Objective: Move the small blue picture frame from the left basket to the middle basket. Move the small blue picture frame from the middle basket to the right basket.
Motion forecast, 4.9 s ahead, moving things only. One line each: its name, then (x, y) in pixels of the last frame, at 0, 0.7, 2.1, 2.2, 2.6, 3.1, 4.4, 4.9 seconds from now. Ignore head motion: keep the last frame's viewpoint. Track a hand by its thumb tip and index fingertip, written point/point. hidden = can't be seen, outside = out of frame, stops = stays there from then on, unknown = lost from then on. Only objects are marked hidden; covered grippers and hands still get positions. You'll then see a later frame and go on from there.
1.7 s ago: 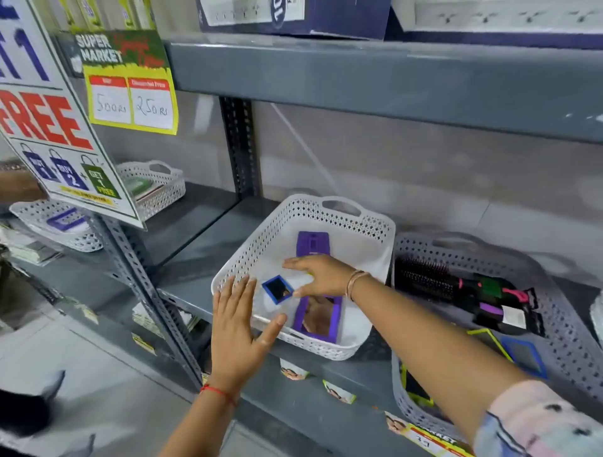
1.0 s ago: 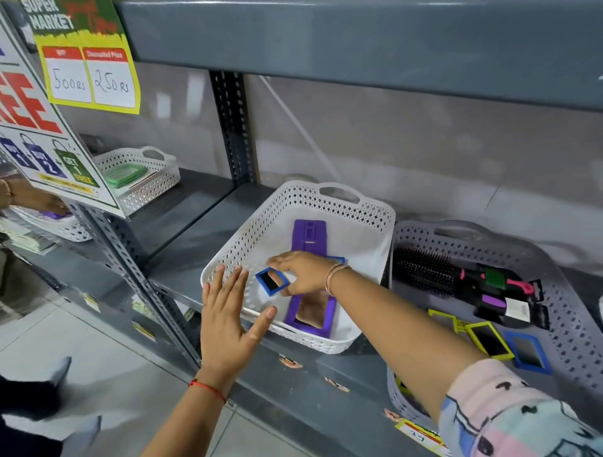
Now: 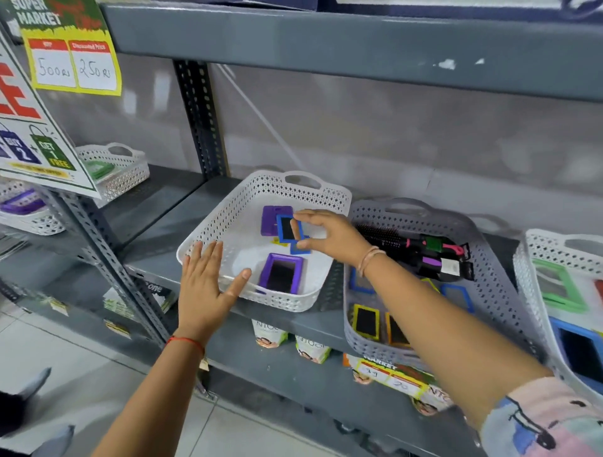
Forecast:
small blue picture frame: (290, 229) (430, 314) hidden hidden hidden (435, 334) stops
small blue picture frame: (300, 249) (300, 249) (301, 244) (297, 245) (298, 245) (348, 218) (470, 339) (471, 339)
left hand: (249, 269)/(220, 237) (266, 273)/(233, 243) (264, 270)/(233, 241) (264, 269)/(233, 240) (266, 267)/(233, 240) (265, 272)/(230, 244) stops
right hand: (299, 245)/(296, 216) (441, 334)/(430, 297) (306, 247)/(298, 233) (307, 253)/(301, 245) (305, 251)/(301, 245) (351, 242)/(349, 214) (492, 352)/(474, 345) (493, 349)/(481, 346)

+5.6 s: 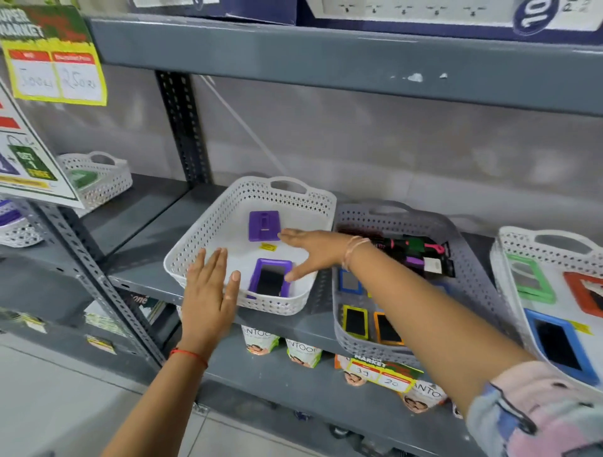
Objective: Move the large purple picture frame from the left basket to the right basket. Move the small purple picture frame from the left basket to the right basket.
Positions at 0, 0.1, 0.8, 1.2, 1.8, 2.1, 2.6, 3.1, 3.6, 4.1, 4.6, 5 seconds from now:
large purple picture frame: (270, 279) (270, 279) (274, 272) (298, 227) (443, 274) (531, 290) outside outside outside stops
left hand: (241, 268)/(223, 251) (237, 267)/(223, 250) (239, 267)/(224, 247) (257, 272)/(236, 252) (422, 336)/(380, 317) (424, 332)/(382, 319) (423, 327)/(379, 314) (424, 327)/(380, 315) (422, 328)/(379, 312) (423, 329)/(379, 314) (392, 314)/(359, 281) (284, 276)/(261, 260)
right hand: (287, 276)/(281, 231) (278, 285)/(273, 235) (288, 296)/(288, 274) (300, 265)/(305, 200) (449, 318)/(454, 239) (544, 344)/(542, 263) outside outside outside outside (465, 268)/(479, 215) (324, 248)/(321, 205)

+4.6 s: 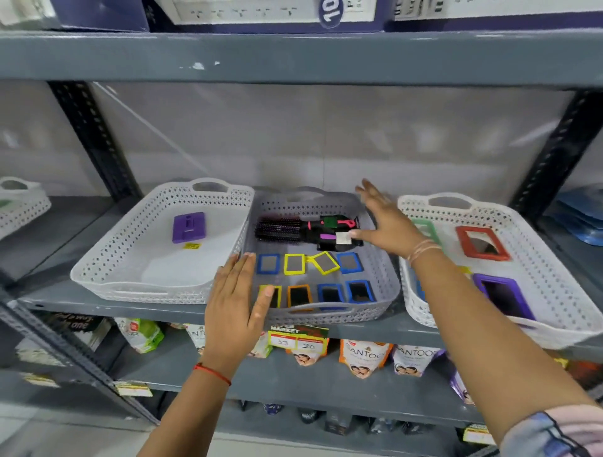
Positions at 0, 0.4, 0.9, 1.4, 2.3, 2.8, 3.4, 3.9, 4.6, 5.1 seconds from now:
smaller purple picture frame: (188, 227) (188, 227) (188, 227) (197, 230) (197, 250) (205, 214) (326, 230) (428, 238) (498, 297) (501, 295)
left hand: (271, 277)/(254, 257) (179, 263)/(167, 255) (172, 261)/(164, 252) (170, 260)/(159, 247) (170, 259)/(162, 248) (189, 265)/(174, 245) (328, 294)/(304, 265) (324, 291)/(299, 266) (327, 293)/(301, 270) (326, 294)/(300, 271)
right hand: (349, 232)/(355, 184) (230, 235)/(226, 196) (199, 251)/(194, 230) (183, 244)/(203, 224) (205, 268)/(204, 238) (212, 241)/(207, 193) (331, 264)/(335, 201) (434, 275)/(437, 213) (497, 301)/(492, 274) (478, 292)/(517, 289)

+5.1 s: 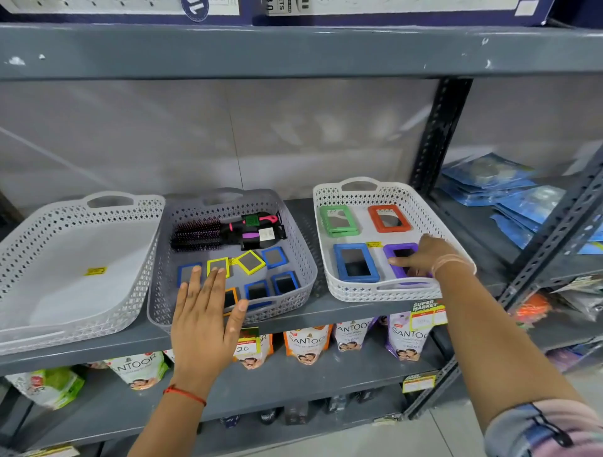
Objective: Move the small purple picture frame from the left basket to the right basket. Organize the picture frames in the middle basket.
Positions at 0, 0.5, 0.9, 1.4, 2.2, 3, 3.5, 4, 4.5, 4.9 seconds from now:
left hand: (245, 293)/(221, 275) (247, 292)/(220, 275) (246, 292)/(220, 275) (246, 291)/(220, 276) (244, 292)/(225, 272) (218, 293)/(200, 272) (217, 293)/(201, 272) (217, 293)/(202, 274) stops
right hand: (388, 262)/(418, 253) (390, 271)/(417, 245) (387, 271)/(413, 242) (384, 270)/(414, 231) (277, 250)/(283, 231) (263, 265)/(238, 247) (249, 274)/(241, 255) (254, 253)/(243, 231) (276, 263)/(272, 260) (264, 243)/(268, 226)

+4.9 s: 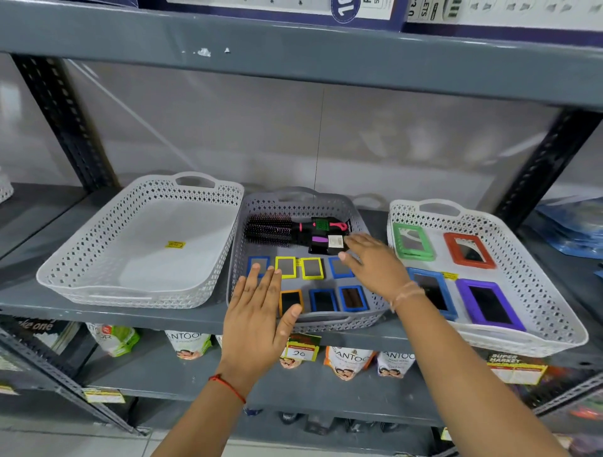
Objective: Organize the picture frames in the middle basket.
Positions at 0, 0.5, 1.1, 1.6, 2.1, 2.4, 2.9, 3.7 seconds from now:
white perforated plastic basket: (474, 274) (474, 274) (474, 274) (474, 274) (474, 274) (472, 276) (470, 274) (461, 271)
left hand: (296, 295)/(275, 276) (288, 287)/(266, 275) (282, 289)/(265, 265) (283, 290)/(267, 262) (453, 319)/(423, 259) (477, 335)/(439, 278) (486, 346)/(437, 282) (490, 347)/(435, 284)
right hand: (341, 253)/(345, 235) (361, 301)/(361, 270) (350, 296)/(358, 268) (349, 287)/(359, 265) (476, 308)/(497, 288) (508, 315)/(557, 311) (516, 320)/(538, 300) (505, 310)/(525, 291)

